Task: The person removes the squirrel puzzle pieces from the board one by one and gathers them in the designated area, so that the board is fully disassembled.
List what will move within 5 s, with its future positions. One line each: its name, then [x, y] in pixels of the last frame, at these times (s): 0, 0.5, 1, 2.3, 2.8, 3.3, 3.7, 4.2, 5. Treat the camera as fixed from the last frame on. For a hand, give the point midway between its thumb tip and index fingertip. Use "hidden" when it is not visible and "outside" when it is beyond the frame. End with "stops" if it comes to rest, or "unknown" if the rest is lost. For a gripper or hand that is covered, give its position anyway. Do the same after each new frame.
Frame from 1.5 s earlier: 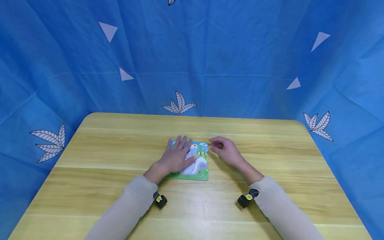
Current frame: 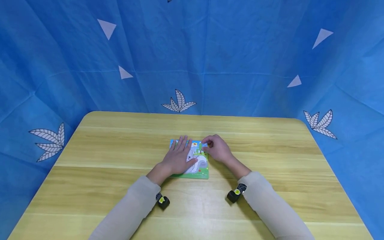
puzzle piece with small green trees: [202, 147] [201, 147] [200, 147] [200, 146] [208, 146] [226, 144] [241, 143] [251, 145] [256, 147]
right hand: [203, 146] [203, 146] [203, 146] [205, 141] [214, 140] [230, 138] [244, 137] [254, 139] [258, 141]

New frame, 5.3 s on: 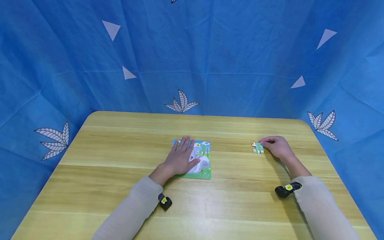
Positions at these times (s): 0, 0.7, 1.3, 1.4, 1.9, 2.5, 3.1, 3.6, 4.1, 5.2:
right hand: [261, 141] [260, 141] [244, 138] [241, 138] [227, 140] [209, 144] [201, 148] stops

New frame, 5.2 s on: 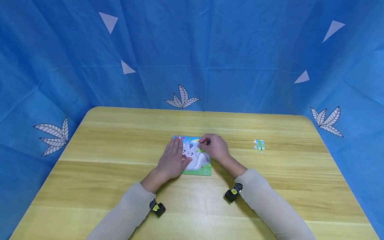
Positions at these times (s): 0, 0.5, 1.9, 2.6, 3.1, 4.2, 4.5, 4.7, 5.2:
puzzle piece with blue sky and squirrel ear: [193, 143] [193, 143] [192, 143] [192, 142] [191, 142] [205, 136] [215, 135] [223, 135] [238, 137]
right hand: [200, 145] [200, 144] [200, 144] [199, 144] [197, 140] [212, 134] [223, 132] [230, 132] [245, 135]

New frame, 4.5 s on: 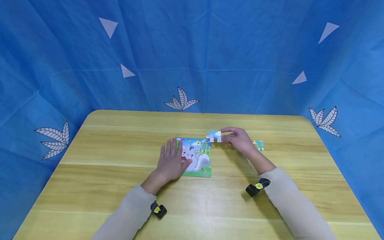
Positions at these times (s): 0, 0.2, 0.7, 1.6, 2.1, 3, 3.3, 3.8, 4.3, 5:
puzzle piece with blue sky and squirrel ear: [215, 137] [222, 136] [238, 138] [242, 143] stops
right hand: [222, 133] [230, 133] [245, 136] [248, 141] [249, 140] [219, 138] [205, 139] [193, 144] [191, 146] [187, 147]

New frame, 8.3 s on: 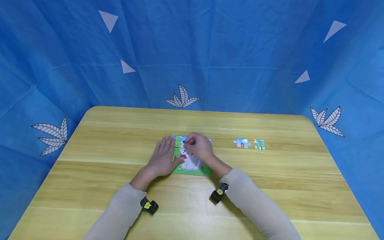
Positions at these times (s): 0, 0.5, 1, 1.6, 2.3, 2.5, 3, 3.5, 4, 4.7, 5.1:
puzzle piece with green treetop and pink spot: [180, 141] [180, 141] [180, 141] [188, 139] [215, 135] [221, 136] [227, 138] stops
right hand: [187, 144] [187, 141] [187, 140] [194, 137] [220, 132] [226, 132] [232, 136] [231, 137] [231, 137] [220, 140] [208, 148]

